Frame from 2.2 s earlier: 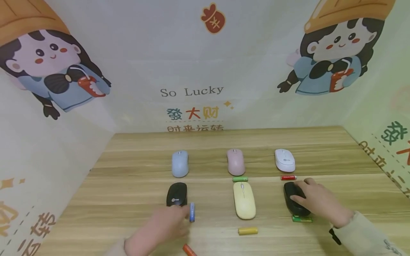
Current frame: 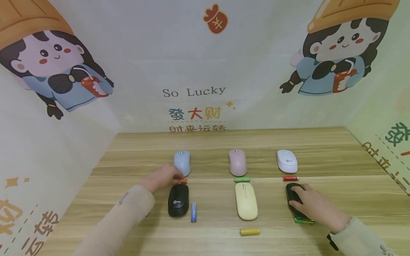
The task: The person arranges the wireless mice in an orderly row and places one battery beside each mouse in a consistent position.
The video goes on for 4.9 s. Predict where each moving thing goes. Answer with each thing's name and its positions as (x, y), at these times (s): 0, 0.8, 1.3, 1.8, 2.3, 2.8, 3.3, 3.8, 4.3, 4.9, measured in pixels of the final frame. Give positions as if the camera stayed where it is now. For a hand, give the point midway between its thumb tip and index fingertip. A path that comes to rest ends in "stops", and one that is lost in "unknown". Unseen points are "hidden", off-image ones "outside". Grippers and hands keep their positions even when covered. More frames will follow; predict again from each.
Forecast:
blue battery: (194, 213) (194, 213) (195, 212) hidden hidden hidden (192, 222) (180, 231) (181, 229) (180, 228)
left hand: (180, 179) (178, 171) (193, 205) (189, 206) (191, 207) (193, 206) (189, 217) (177, 225) (177, 222) (177, 220)

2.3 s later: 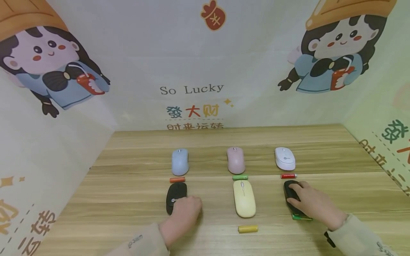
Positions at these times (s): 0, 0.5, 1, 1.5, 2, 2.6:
blue battery: hidden hidden (191, 220) (178, 229) (179, 227) (178, 226)
left hand: (189, 205) (191, 204) (187, 215) (175, 223) (176, 220) (176, 218)

